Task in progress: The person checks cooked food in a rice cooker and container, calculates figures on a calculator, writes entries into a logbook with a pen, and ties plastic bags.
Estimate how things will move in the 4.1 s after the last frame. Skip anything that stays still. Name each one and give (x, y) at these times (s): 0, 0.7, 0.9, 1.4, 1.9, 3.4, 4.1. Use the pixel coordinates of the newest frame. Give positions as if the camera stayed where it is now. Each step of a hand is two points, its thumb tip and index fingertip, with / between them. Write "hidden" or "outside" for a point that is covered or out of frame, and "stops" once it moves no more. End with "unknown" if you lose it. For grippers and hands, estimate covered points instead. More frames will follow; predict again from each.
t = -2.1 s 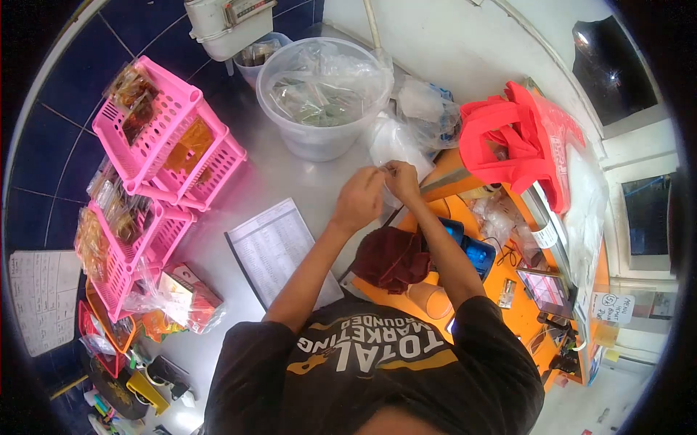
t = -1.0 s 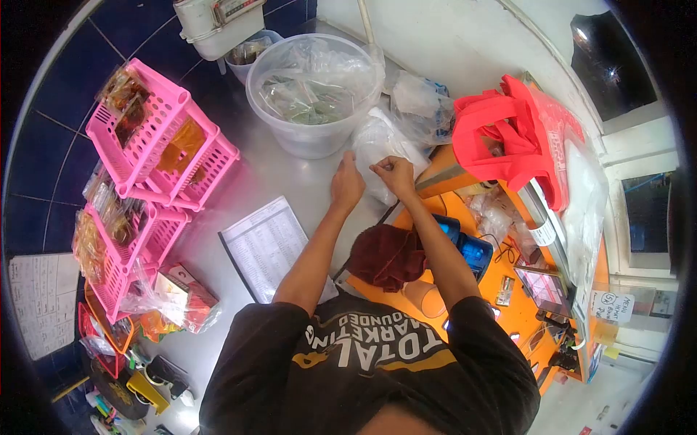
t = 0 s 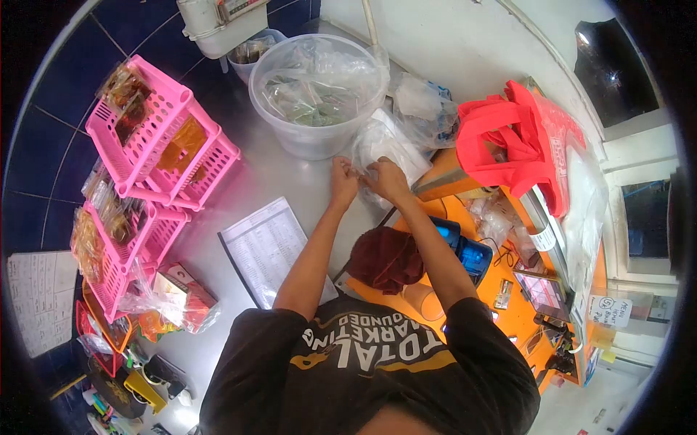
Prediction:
left hand: (354, 170)/(350, 162) (377, 163)/(372, 169) (378, 159)/(370, 166) (370, 159)/(368, 171) (366, 165)/(367, 172) (358, 168)/(355, 169) (371, 165)/(370, 169)
right hand: (364, 180)/(370, 168) (379, 171)/(379, 169) (379, 169)/(381, 169) (376, 168)/(383, 172) (384, 164)/(384, 163) (379, 170)/(380, 168) (378, 175)/(381, 166)

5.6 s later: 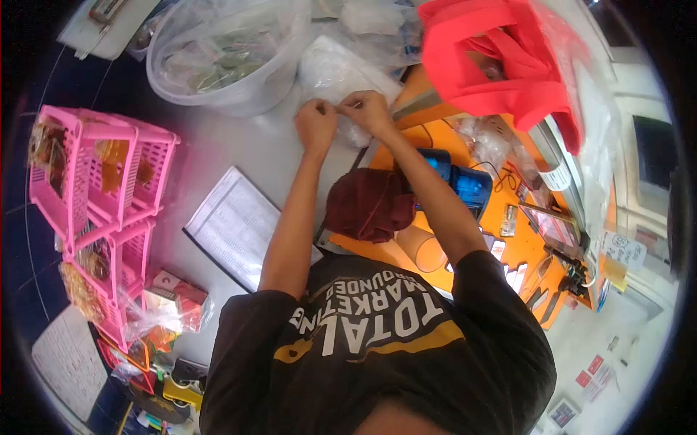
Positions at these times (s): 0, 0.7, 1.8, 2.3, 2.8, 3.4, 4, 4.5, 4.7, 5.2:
clear plastic bag with white contents: (343, 80) (343, 82) (340, 83) (340, 100) stops
green and white striped pen: hidden hidden hidden hidden hidden hidden (285, 250) (306, 216) (314, 203) (270, 298)
left hand: (327, 102)/(325, 106) (326, 102)/(322, 109) (325, 113)/(313, 109) (268, 296)/(234, 268) (276, 302)/(247, 287) (254, 292)/(259, 276) (268, 277)/(294, 288) (266, 263)/(257, 252) (266, 256)/(257, 249) (181, 259)/(187, 238)
right hand: (338, 108)/(344, 105) (338, 109)/(343, 106) (337, 112)/(340, 109) (285, 221)/(286, 209) (308, 247)/(306, 237) (266, 261)/(265, 248) (290, 253)/(286, 248) (311, 225)/(323, 211) (310, 215)/(320, 210) (275, 297)/(269, 293)

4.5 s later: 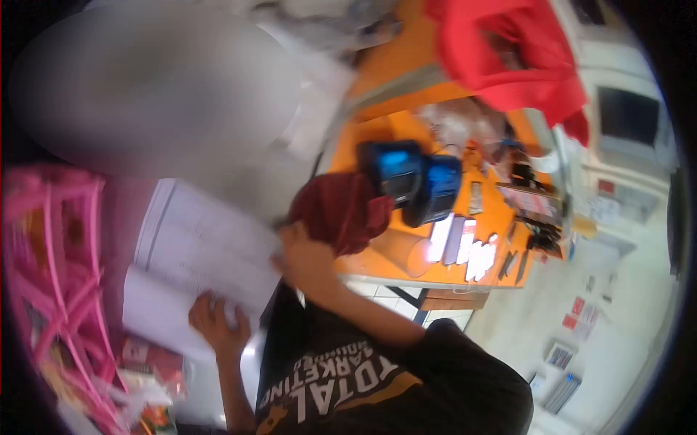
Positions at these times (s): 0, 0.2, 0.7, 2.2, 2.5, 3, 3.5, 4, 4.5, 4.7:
green and white striped pen: (269, 247) (274, 229) (253, 349) (278, 228) (285, 221) (286, 224) (207, 242) (219, 190) stops
left hand: (236, 308)/(221, 299) (233, 301)/(221, 295) (142, 335)/(141, 306) (141, 318)/(137, 309) (142, 333)/(135, 323) (147, 341)/(136, 327) (152, 333)/(150, 336) (155, 337)/(156, 338) stops
right hand: (276, 255)/(286, 235) (272, 244)/(283, 236) (259, 346)/(251, 345) (270, 240)/(275, 226) (275, 231)/(284, 222) (278, 225)/(281, 217) (189, 241)/(190, 243) (201, 200)/(204, 195) stops

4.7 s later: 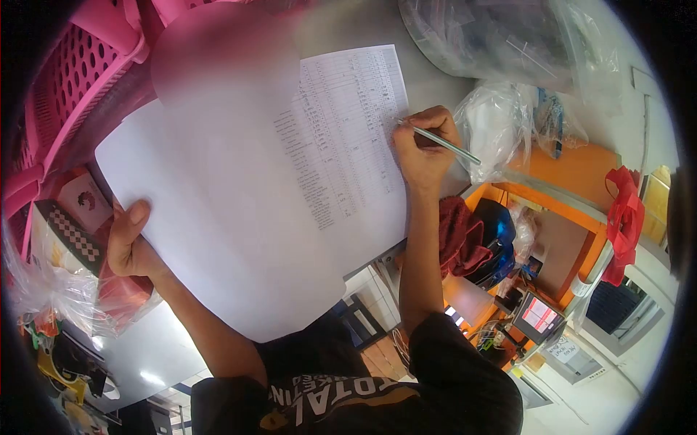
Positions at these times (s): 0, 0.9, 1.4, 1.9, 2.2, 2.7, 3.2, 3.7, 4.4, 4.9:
white paper logbook: (272, 190) (268, 188) (235, 235) (267, 202) (279, 191) (276, 191) (277, 189) (281, 186) stops
green and white striped pen: (439, 141) (440, 141) (443, 143) (446, 144) (442, 142) (442, 146) (434, 159) stops
left hand: (141, 212)/(146, 216) (150, 206)/(150, 202) (182, 195)/(181, 152) (151, 220)/(159, 206) (152, 208)/(155, 208) (149, 211)/(144, 191) (151, 203)/(152, 210) stops
right hand: (399, 124)/(415, 126) (413, 124)/(428, 130) (451, 117)/(447, 116) (421, 125)/(432, 130) (404, 122)/(422, 125) (401, 127)/(417, 131) (394, 142)/(408, 144) stops

